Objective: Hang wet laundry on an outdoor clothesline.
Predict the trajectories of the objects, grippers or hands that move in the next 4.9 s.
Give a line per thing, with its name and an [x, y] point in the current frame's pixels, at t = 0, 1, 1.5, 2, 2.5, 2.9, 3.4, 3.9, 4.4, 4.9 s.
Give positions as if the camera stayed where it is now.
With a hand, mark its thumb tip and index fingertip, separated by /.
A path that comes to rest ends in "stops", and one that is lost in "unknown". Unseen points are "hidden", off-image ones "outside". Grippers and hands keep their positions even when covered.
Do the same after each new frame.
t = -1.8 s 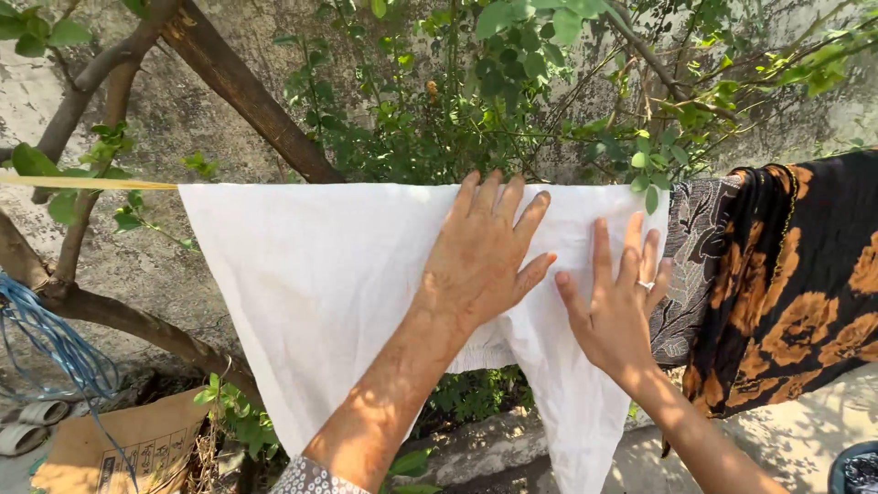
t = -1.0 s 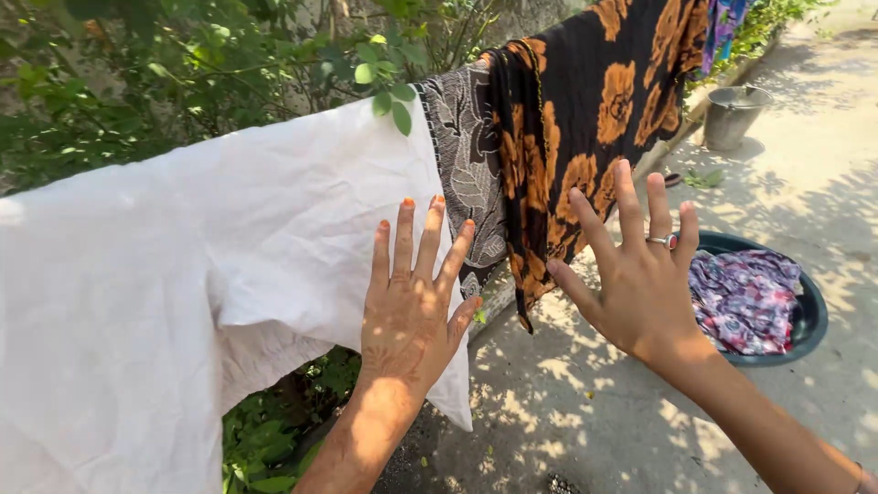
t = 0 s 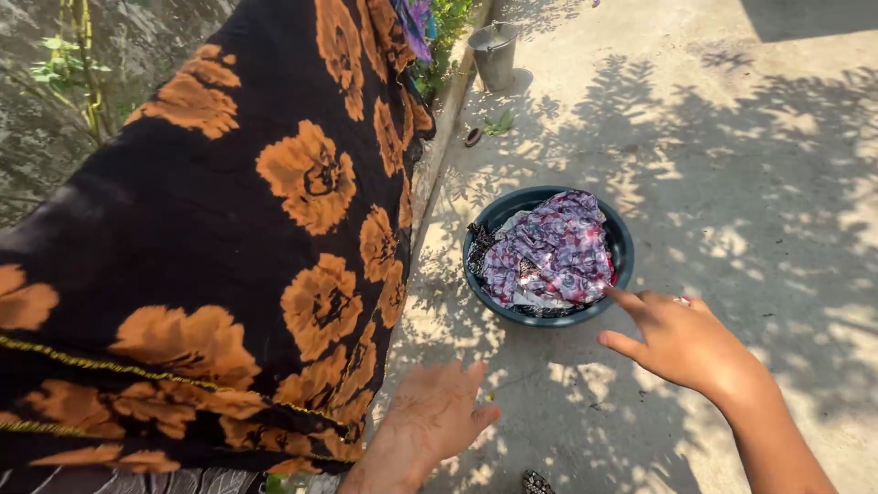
purple floral shirt with lace collar: [551, 251] [551, 251] [551, 251] [551, 251] [551, 251] [545, 254] [542, 264] [542, 286] [563, 219] [555, 190]
left hand: [499, 419]/[481, 375] [561, 299]/[555, 288] [594, 226]/[590, 233] [555, 211]/[554, 213] [531, 231]/[530, 233] [514, 255]/[511, 255] [501, 282]/[496, 281] [521, 292]/[524, 294] [550, 233]/[548, 232] [564, 162]/[557, 157]
right hand: [595, 343]/[598, 289] [618, 310]/[624, 296] [600, 242]/[597, 238] [584, 204]/[582, 210] [572, 247]/[569, 247] [561, 241]/[562, 236] [547, 268]/[563, 260] unknown

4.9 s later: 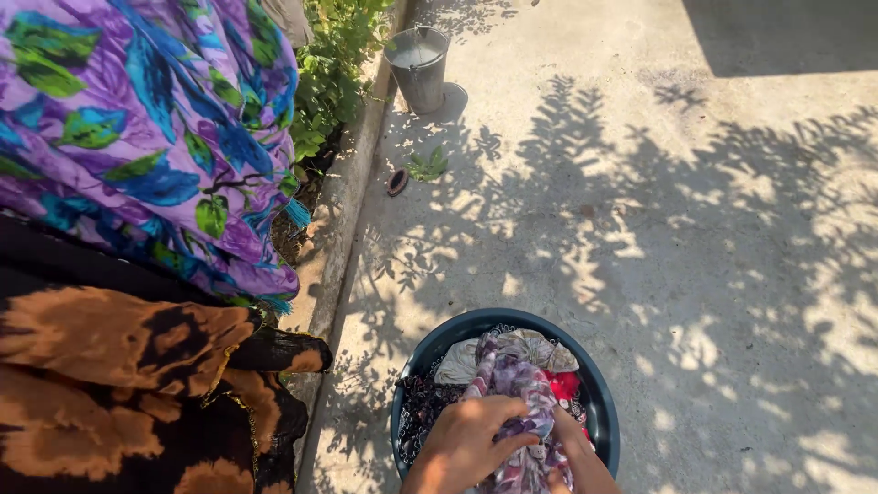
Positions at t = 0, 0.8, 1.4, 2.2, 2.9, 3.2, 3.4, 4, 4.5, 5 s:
purple floral shirt with lace collar: [519, 412] [497, 413] [486, 422] [509, 412] [517, 415] [510, 368] [481, 402] [478, 364] [467, 397] outside
left hand: [533, 445]/[518, 410] [405, 459]/[399, 434] [371, 431]/[362, 419] [334, 432]/[341, 395] [358, 469]/[342, 437] [315, 358]/[268, 307] outside/[363, 492] [357, 420]/[332, 390] [281, 471]/[241, 436] outside
right hand: [545, 465]/[557, 413] [572, 355]/[588, 340] [594, 309]/[583, 324] [607, 385]/[600, 343] [641, 401]/[636, 375] [622, 286]/[653, 211] [638, 457]/[618, 417] [605, 347]/[602, 293] [577, 320]/[561, 261] [394, 423]/[370, 370]

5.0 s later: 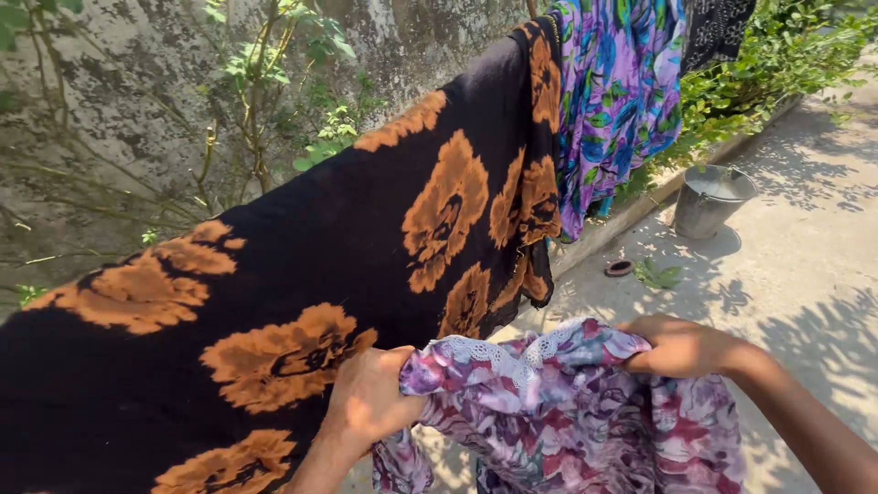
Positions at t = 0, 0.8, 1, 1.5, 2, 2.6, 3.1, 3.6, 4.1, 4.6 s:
purple floral shirt with lace collar: [556, 419] outside outside outside outside outside outside hidden hidden hidden
left hand: [432, 392]/[421, 366] outside outside outside outside unknown
right hand: [636, 372]/[622, 343] outside/[222, 396] outside outside outside outside outside outside unknown

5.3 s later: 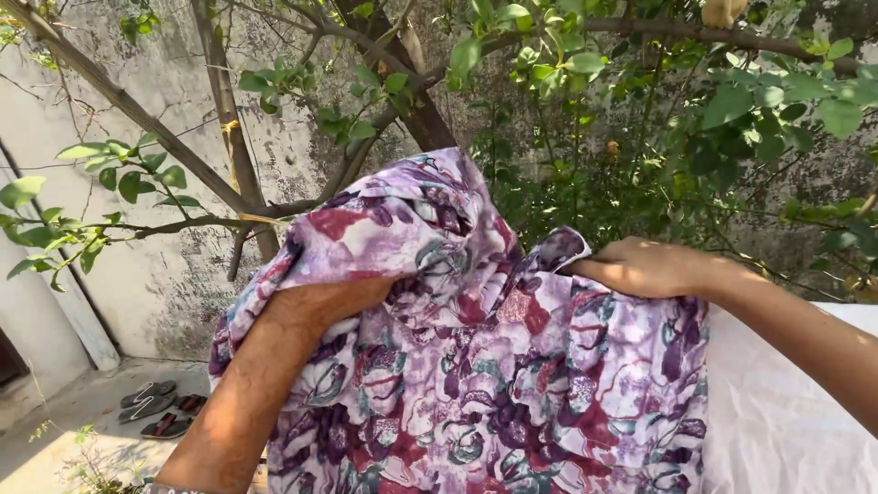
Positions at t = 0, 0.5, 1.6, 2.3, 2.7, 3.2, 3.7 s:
purple floral shirt with lace collar: [487, 370] [507, 388] [505, 392] [519, 394] [508, 400] [485, 393] [497, 405]
left hand: [389, 254]/[394, 243] [484, 271]/[475, 250] [353, 275]/[322, 292] [364, 228]/[333, 264] [343, 277]/[328, 273] [285, 213]/[262, 224] [608, 336]/[595, 297]
right hand: [579, 270]/[585, 265] [528, 334]/[529, 288] [544, 381]/[539, 321] [540, 378]/[537, 319] [544, 378]/[539, 318] [549, 362]/[538, 315] [626, 414]/[619, 283]

